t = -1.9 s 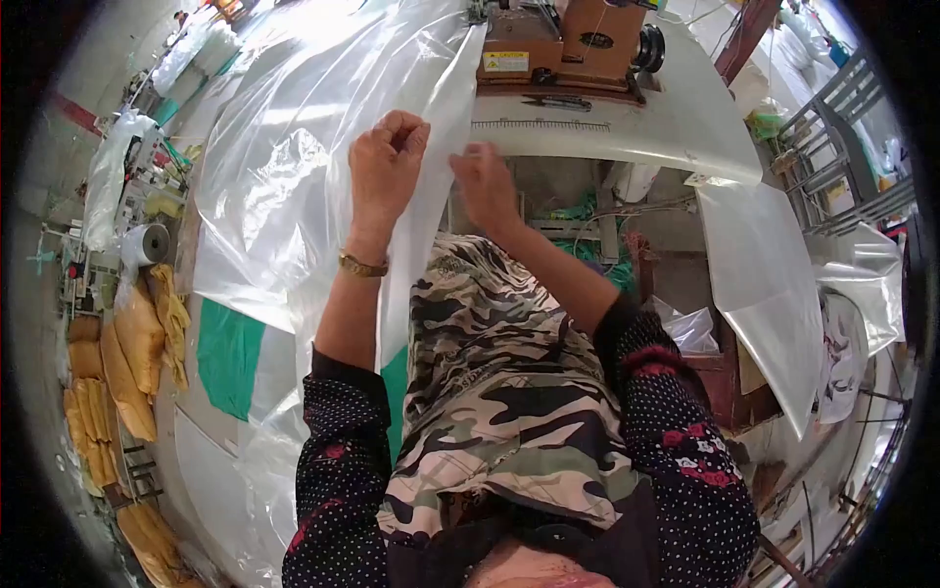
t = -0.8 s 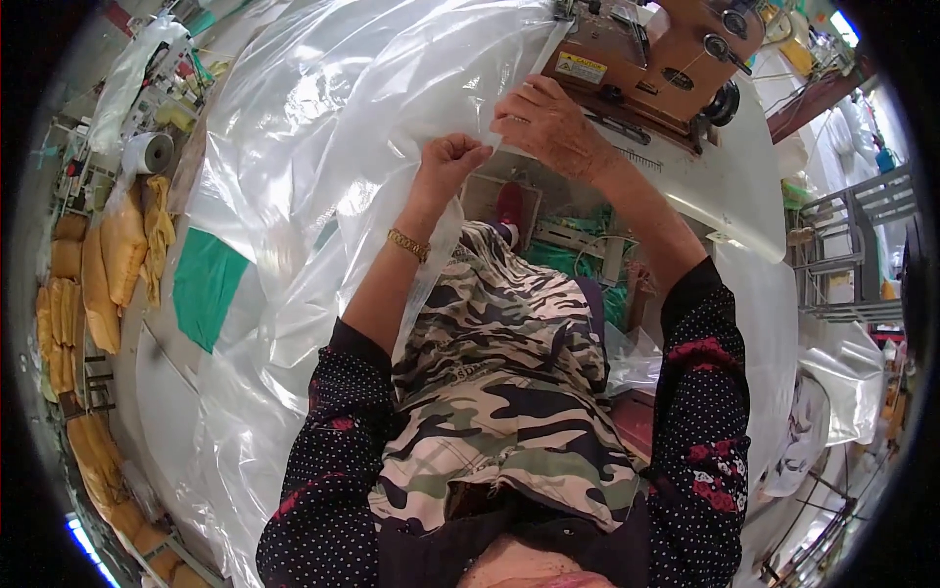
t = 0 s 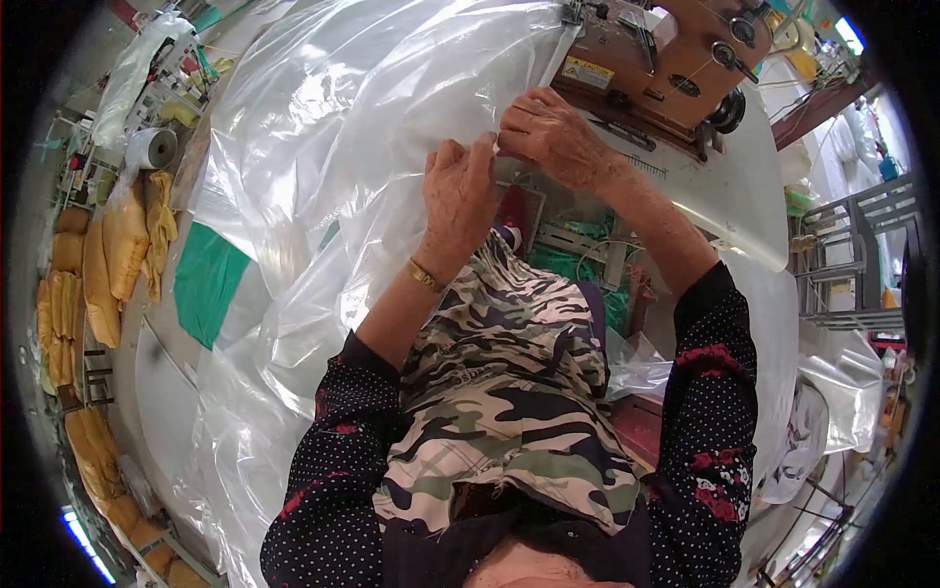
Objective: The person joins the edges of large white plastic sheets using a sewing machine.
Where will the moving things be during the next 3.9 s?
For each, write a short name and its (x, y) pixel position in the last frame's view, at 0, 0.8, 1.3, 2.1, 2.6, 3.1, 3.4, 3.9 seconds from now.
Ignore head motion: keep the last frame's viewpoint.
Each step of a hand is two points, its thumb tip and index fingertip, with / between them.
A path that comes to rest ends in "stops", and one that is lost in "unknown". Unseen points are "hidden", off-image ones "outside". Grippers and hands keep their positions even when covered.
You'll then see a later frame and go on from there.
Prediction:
large translucent white plastic sheet: (345, 147) (377, 130) (382, 101) (394, 94) (383, 92) (376, 92) (377, 95) (364, 91)
left hand: (489, 164)/(494, 139) (528, 165)/(530, 154) (549, 104)/(550, 95) (536, 123)/(545, 104) (536, 98)/(550, 87) (542, 76)/(551, 69) (543, 70)/(550, 59) (550, 69)/(555, 59)
right hand: (514, 149)/(508, 140) (537, 101)/(543, 80) (564, 79)/(562, 60) (570, 64)/(566, 45) stops

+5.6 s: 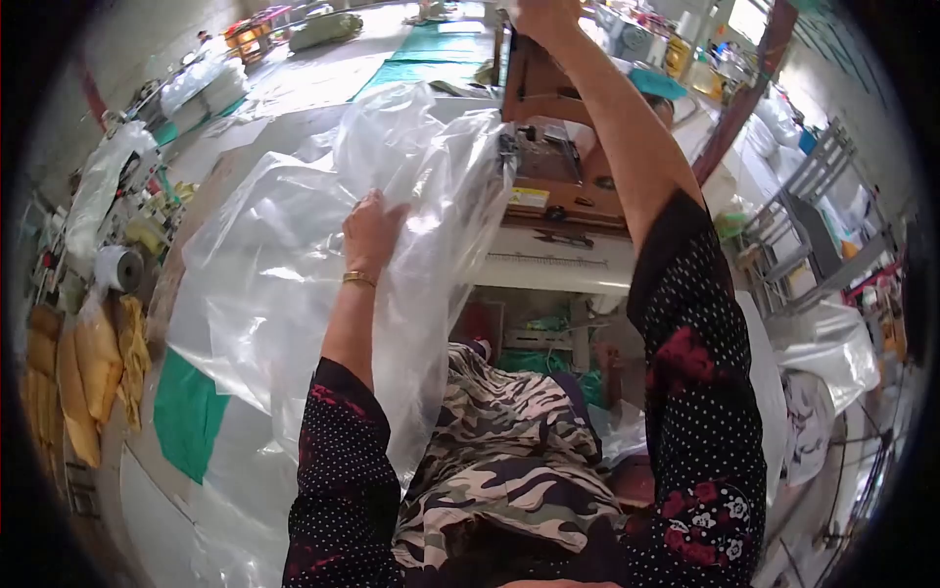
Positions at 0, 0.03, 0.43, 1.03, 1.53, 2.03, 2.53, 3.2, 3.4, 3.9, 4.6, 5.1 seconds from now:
large translucent white plastic sheet: (331, 250) (336, 243) (334, 262) (365, 263) (357, 263) (337, 298) (363, 311) (271, 273) (292, 266) (317, 280) (332, 295) (336, 303)
left hand: (409, 204)/(385, 204) (412, 202)/(389, 201) (399, 210)/(378, 212) (373, 207)/(358, 203) (317, 211)/(300, 193) (388, 345)/(370, 320) (444, 334)/(427, 331) (228, 342)/(227, 325) (236, 319)/(231, 295) (399, 262)/(412, 238) (427, 206)/(426, 212) (455, 276)/(453, 282)
right hand: (514, 8)/outside (522, 5)/outside (506, 21)/(510, 19) (511, 17)/(527, 10) (486, 227)/(500, 229) (438, 341)/(432, 357) (532, 341)/(518, 378) (485, 349)/(480, 372) (475, 346)/(470, 367) (485, 314)/(496, 303) (498, 265)/(487, 285) (464, 309)/(471, 314)

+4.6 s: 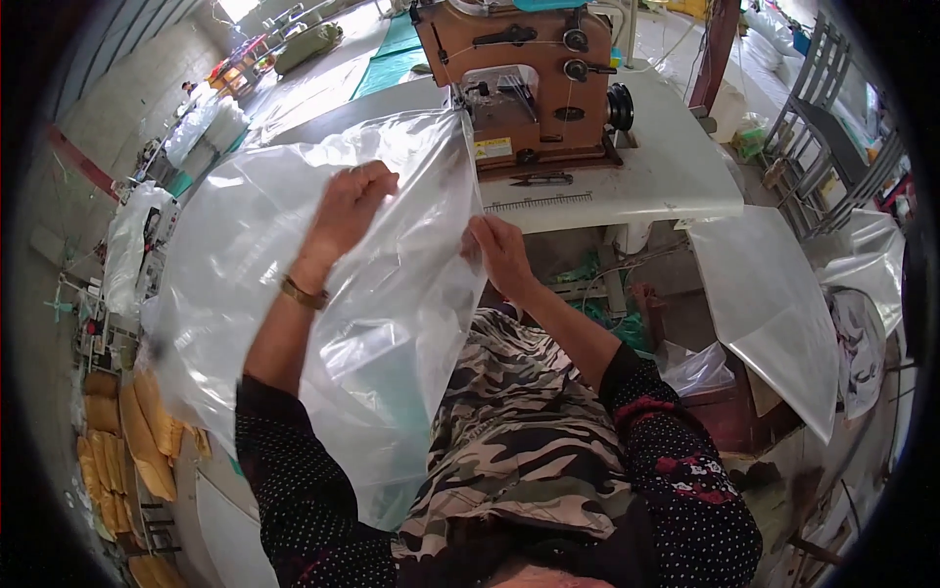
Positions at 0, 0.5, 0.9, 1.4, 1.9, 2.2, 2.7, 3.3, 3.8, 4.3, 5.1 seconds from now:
large translucent white plastic sheet: (323, 279) (332, 286) (335, 288) (336, 290) (313, 290) (301, 263) (330, 273) (331, 276) (331, 282) (328, 262) (346, 234)
left hand: (386, 182)/(388, 187) (437, 238)/(438, 245) (447, 236)/(438, 252) (442, 244)/(430, 256) (409, 222)/(403, 226) (415, 233)/(410, 228) (425, 264)/(423, 252) (427, 258)/(423, 248) (425, 254)/(421, 249) (416, 246)/(412, 241) (404, 244)/(400, 245)
right hand: (473, 218)/(471, 241) (446, 267)/(457, 270) (439, 292)/(441, 283) (438, 298)/(445, 296) (423, 255)/(424, 245) (403, 261)/(402, 249) (459, 166)/(456, 157) (463, 178)/(449, 169) (463, 161)/(452, 154) (468, 143)/(465, 139) (464, 143)/(458, 138)

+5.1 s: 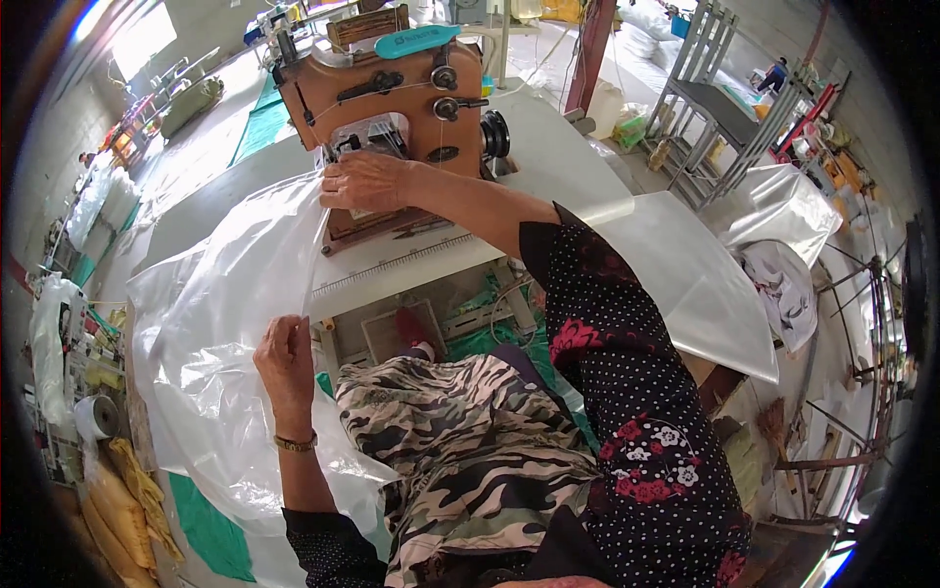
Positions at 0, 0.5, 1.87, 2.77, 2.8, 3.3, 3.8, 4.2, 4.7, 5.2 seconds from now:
large translucent white plastic sheet: (242, 323) (244, 319) (239, 366) (250, 377) (251, 377) (268, 378) (273, 374) (270, 366) (260, 361) (253, 367)
left hand: (300, 323)/(297, 326) (303, 330)/(303, 302) (320, 300)/(318, 299) (325, 288)/(316, 260) (324, 286)/(317, 260) (348, 285)/(350, 273) (354, 289)/(354, 274) stops
right hand: (341, 202)/(335, 198) (336, 198)/(328, 198) (349, 199)/(336, 196) (342, 198)/(333, 192) (342, 197)/(332, 191) (339, 189)/(330, 188) (352, 195)/(345, 179) (355, 202)/(335, 181) (290, 100)/(283, 78) (311, 146)/(304, 130)

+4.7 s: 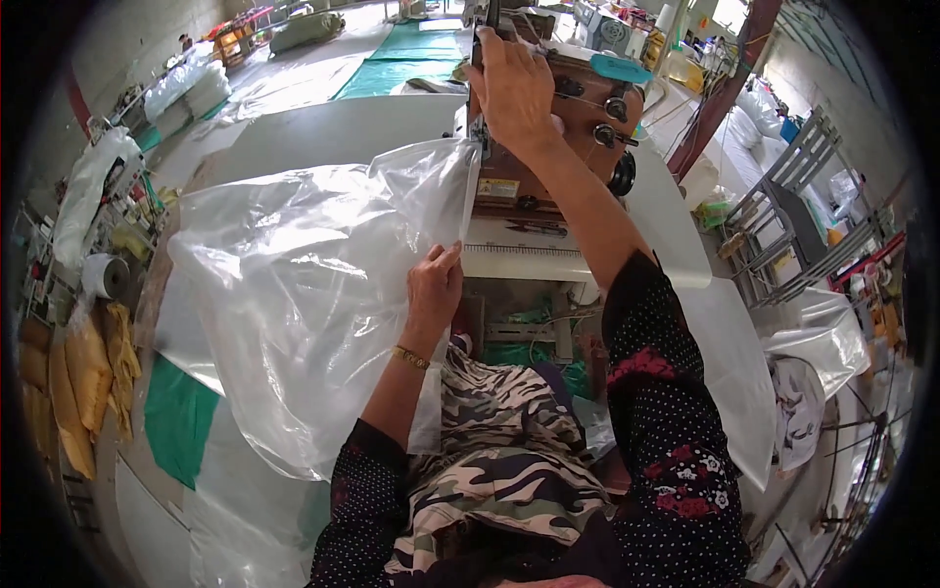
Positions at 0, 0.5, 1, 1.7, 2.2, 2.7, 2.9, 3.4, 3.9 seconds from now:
large translucent white plastic sheet: (331, 287) (321, 290) (342, 278) (344, 276) (336, 300) (342, 301) (358, 300) stops
left hand: (455, 261)/(460, 246) (457, 260)/(462, 242) (465, 237)/(469, 221) (410, 304)/(394, 266) (377, 317)/(381, 295) (363, 325)/(367, 301) (371, 328)/(373, 306) (404, 360)/(408, 346) (441, 354)/(434, 323)
right hand: (473, 64)/(478, 41) (472, 113)/(471, 96) (479, 208)/(472, 183) (452, 300)/(466, 280) (450, 336)/(452, 355) (450, 350)/(447, 355) (500, 343)/(500, 349) (402, 396)/(404, 389) (399, 439)/(386, 424)

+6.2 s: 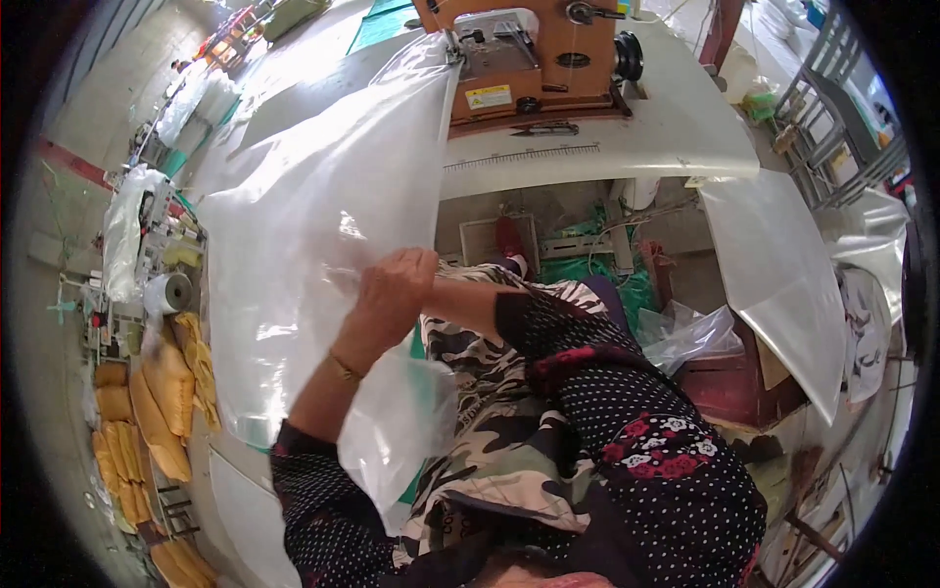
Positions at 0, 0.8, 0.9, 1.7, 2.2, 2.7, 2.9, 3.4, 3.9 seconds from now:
large translucent white plastic sheet: (331, 243) (355, 257) (354, 258) (358, 272) (369, 245) (356, 216) (355, 216) (344, 220) (338, 222)
left hand: (407, 280)/(415, 269) (444, 260)/(440, 247) (445, 259)/(440, 246) (446, 248)/(440, 220) (482, 235)/(482, 223) (469, 130)/(464, 127) (460, 100)/(454, 97) (377, 204)/(368, 178) (340, 200)/(359, 175)
right hand: (407, 281)/(404, 278) (464, 222)/(454, 218) (465, 223)/(455, 219) (450, 155)/(452, 148) (474, 134)/(467, 127) (483, 132)/(462, 107) (478, 126)/(466, 94) (452, 198)/(466, 183) (394, 303)/(400, 282)

